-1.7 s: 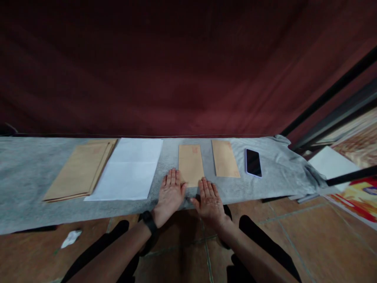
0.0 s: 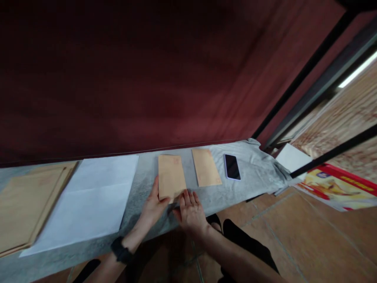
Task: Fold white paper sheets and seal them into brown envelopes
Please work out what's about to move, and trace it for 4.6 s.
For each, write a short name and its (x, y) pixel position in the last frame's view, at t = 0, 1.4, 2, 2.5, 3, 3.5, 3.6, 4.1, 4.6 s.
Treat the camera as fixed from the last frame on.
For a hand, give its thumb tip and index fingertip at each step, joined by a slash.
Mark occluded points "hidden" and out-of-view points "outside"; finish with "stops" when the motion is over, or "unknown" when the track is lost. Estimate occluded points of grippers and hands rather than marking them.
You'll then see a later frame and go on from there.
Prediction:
left hand: (168, 196)/(157, 175) (171, 190)/(166, 181) (165, 191)/(163, 181) (184, 189)/(184, 177) (187, 167)/(185, 159) (185, 184)/(187, 175) (185, 190)/(186, 179) (184, 206)/(182, 191) (180, 198)/(182, 188)
right hand: (174, 210)/(180, 195) (190, 188)/(190, 186) (175, 210)/(180, 190) (174, 209)/(179, 193) (174, 209)/(180, 190) (175, 209)/(179, 192) (176, 210)/(179, 193) (190, 203)/(188, 190) (192, 187)/(187, 186)

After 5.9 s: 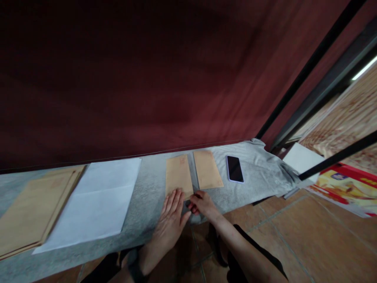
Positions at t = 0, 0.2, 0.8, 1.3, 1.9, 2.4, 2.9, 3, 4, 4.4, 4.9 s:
brown envelope: (178, 176) (179, 178) (179, 179) (179, 179) (179, 179) (179, 179) (179, 179) (179, 179) (179, 180) (180, 176) (212, 162)
left hand: (188, 212)/(186, 195) (189, 217)/(187, 198) (177, 220)/(181, 201) (181, 223)/(173, 201) (180, 224)/(173, 200) (179, 225)/(179, 201) (180, 224)/(173, 202) (181, 226)/(178, 203) (176, 208)/(175, 193) (176, 199)/(173, 187) (183, 196)/(183, 194)
right hand: (190, 198)/(189, 201) (194, 197)/(193, 205) (179, 221)/(181, 201) (182, 223)/(187, 201) (180, 224)/(183, 202) (178, 226)/(183, 205) (181, 222)/(190, 200) (181, 222)/(190, 200) (186, 210)/(185, 200) (186, 204)/(183, 192) (213, 178)/(217, 184)

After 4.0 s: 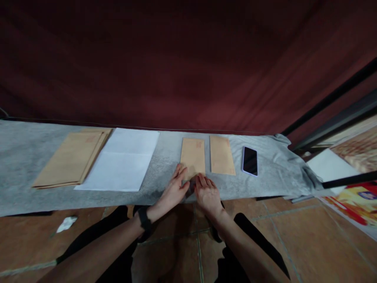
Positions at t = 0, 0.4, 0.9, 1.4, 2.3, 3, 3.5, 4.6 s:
brown envelope: (193, 158) (193, 155) (228, 148) (222, 154) stops
white paper sheet: (122, 157) (122, 157) (122, 157) (122, 157) (117, 158) (118, 160) (146, 168) (175, 162)
left hand: (187, 182)/(187, 169) (190, 174)/(187, 163) (196, 173)/(196, 171) (193, 174)/(194, 173) (141, 169)/(137, 166) (141, 173)/(137, 168) (169, 178)/(172, 179) (184, 176)/(187, 165)
right hand: (196, 186)/(195, 178) (197, 181)/(195, 169) (228, 163)/(230, 169) (222, 169)/(221, 172) (188, 177)/(184, 178) (183, 176)/(180, 178) (184, 169)/(180, 170) (189, 166)/(190, 155)

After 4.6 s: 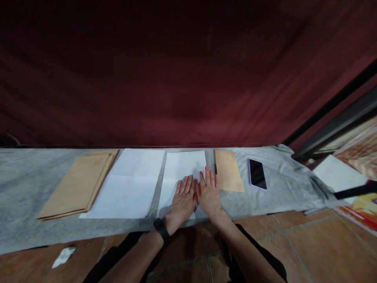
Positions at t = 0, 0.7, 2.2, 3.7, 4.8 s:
left hand: (193, 195)/(195, 182) (180, 183)/(175, 171) (182, 165)/(180, 157) unknown
right hand: (198, 184)/(198, 172) (197, 186)/(202, 174) (189, 168)/(192, 159) (202, 173)/(202, 169) (218, 162)/(216, 166)

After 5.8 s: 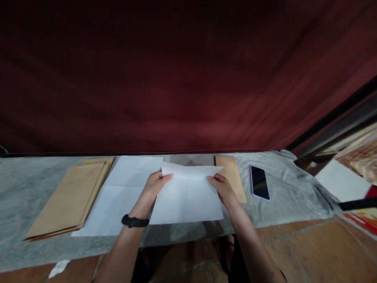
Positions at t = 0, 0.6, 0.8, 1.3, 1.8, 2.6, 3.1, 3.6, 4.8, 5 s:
white paper sheet: (188, 191) (187, 186) (186, 185) (185, 188) (186, 195) (189, 191) (189, 185) (188, 181) stops
left hand: (175, 176)/(174, 176) (171, 182)/(170, 175) (171, 183)/(169, 175) (170, 186)/(169, 179) (180, 238)/(187, 206) (168, 210)/(169, 211) (169, 189)/(166, 196) (168, 183)/(166, 184) (170, 174)/(167, 174) (171, 175)/(167, 174)

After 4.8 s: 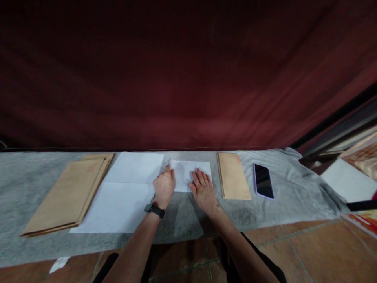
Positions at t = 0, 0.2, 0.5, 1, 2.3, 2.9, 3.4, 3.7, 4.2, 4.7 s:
white paper sheet: (190, 176) (190, 176) (189, 175) (189, 179) (188, 186) stops
left hand: (172, 171)/(168, 171) (172, 171)/(169, 171) (173, 173)/(166, 167) (172, 183)/(170, 170) (187, 190)/(189, 177) (186, 186)/(184, 173) (181, 186)/(176, 173) (187, 194)/(187, 180) (186, 196)/(188, 182) (182, 194)/(179, 180)
right hand: (191, 185)/(193, 173) (191, 185)/(193, 174) (191, 186)/(193, 174) (193, 187)/(193, 177) (189, 185)/(188, 176) (193, 184)/(195, 173) (199, 186)/(205, 174) (200, 187)/(205, 174) (187, 201)/(187, 185) (197, 196)/(200, 181)

